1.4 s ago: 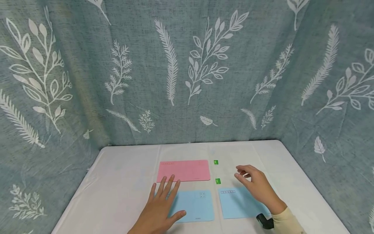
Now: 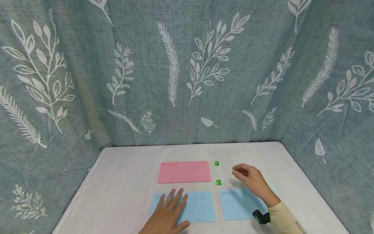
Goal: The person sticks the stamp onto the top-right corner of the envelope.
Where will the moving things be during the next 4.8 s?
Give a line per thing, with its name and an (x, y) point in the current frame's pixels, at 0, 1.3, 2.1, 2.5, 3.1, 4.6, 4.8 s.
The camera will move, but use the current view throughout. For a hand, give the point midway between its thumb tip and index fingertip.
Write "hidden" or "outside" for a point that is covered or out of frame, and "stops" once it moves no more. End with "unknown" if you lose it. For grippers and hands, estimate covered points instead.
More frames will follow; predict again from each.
left hand: (182, 204) (188, 220) stops
right hand: (223, 168) (217, 172) (214, 176) stops

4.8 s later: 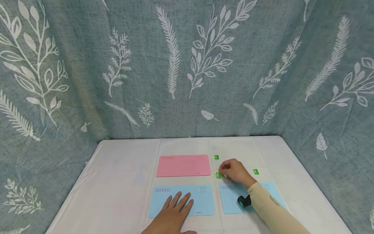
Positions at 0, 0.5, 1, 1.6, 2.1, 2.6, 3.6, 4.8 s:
small green stamp: (218, 175) (218, 175) (214, 177) (208, 179) (206, 182) (203, 184) (200, 187) (199, 188)
right hand: (212, 170) (211, 170) (208, 171) (203, 173) (200, 175) (198, 177) (194, 180) (193, 182)

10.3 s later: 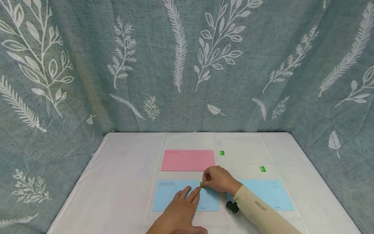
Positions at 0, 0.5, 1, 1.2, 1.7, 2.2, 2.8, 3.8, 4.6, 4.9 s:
right hand: (195, 182) (196, 181) (196, 182) (196, 182) (196, 182) (196, 181) (195, 181) (196, 177) (214, 150) (214, 152)

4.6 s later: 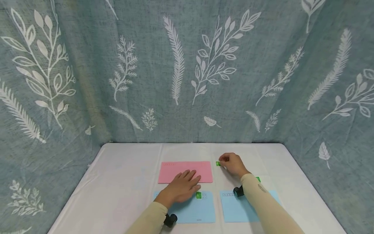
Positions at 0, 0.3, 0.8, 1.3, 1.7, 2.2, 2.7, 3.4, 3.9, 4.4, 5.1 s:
small green stamp: (218, 164) (218, 164) (218, 164) (218, 163) (215, 163) (210, 163) (205, 164) (201, 162) stops
right hand: (211, 160) (210, 162) (210, 162) (211, 160) (209, 159) (204, 159) (199, 159) (195, 158) stops

